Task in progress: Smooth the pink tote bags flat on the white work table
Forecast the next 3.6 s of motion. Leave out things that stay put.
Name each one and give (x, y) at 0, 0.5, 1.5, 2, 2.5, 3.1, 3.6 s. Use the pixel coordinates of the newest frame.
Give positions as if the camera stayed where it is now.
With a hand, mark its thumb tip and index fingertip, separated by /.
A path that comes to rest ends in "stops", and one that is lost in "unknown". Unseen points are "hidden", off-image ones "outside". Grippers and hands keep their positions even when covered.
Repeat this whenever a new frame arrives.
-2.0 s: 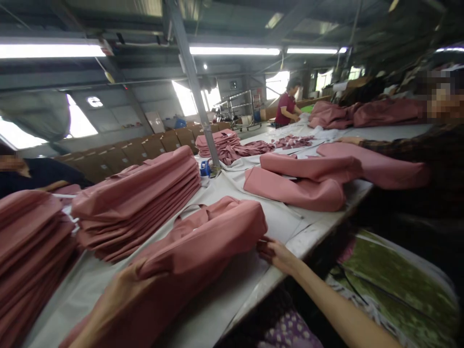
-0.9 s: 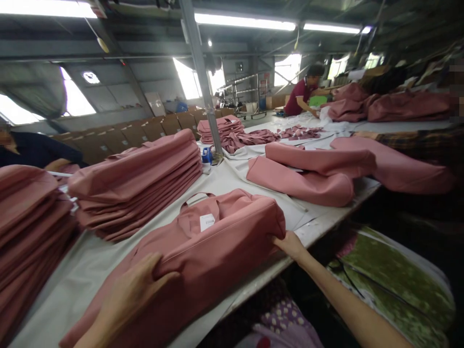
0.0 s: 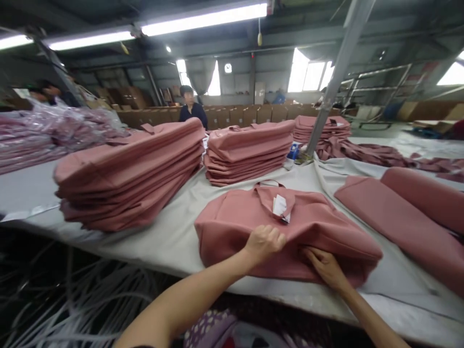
pink tote bag with white tag: (283, 232) (277, 233) (280, 229) (257, 227) (262, 229) (279, 227) (286, 228)
left hand: (280, 238)/(278, 242) (269, 241)/(270, 239) (211, 248)/(227, 245) (211, 249)/(226, 243) (214, 240)/(232, 234) (275, 258)/(273, 237) (283, 263)/(286, 244)
right hand: (305, 251)/(299, 251) (317, 242)/(306, 224) (222, 264)/(213, 257) (385, 279)/(378, 261) (354, 251)/(330, 226) (359, 274)/(328, 249) (330, 226)/(326, 205)

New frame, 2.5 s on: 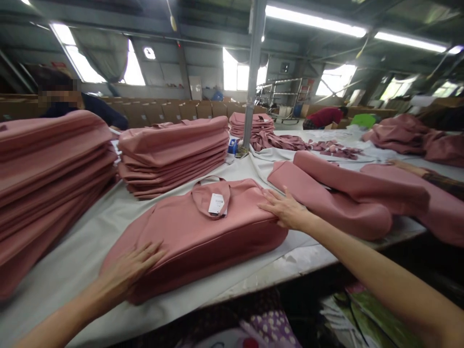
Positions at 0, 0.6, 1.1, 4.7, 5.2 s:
pink tote bag with white tag: (202, 234) (221, 224) (225, 224) (251, 197) (207, 255)
left hand: (140, 273)/(168, 253) (214, 261)/(213, 238) (226, 260)/(228, 239) unknown
right hand: (278, 223)/(260, 209) (286, 237)/(264, 227) (258, 209)/(255, 191) (274, 210)/(281, 209) (289, 234)/(294, 239)

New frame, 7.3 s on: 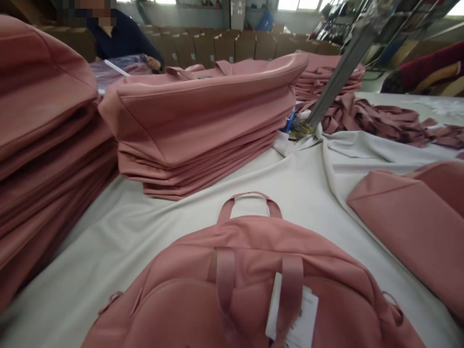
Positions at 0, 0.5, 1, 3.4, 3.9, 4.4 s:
pink tote bag with white tag: hidden (253, 311) (255, 306) (244, 293) (245, 286) (246, 297)

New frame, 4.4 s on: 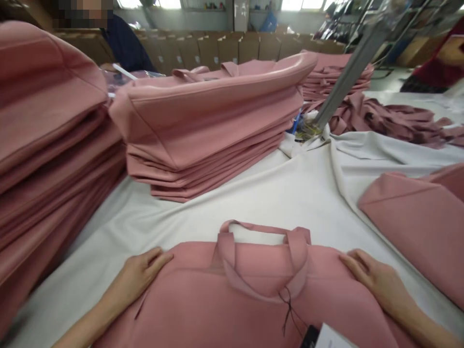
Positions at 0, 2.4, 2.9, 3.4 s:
pink tote bag with white tag: (254, 304) (265, 298) hidden hidden
left hand: (171, 255)/(162, 267) (243, 252)/(237, 261) unknown

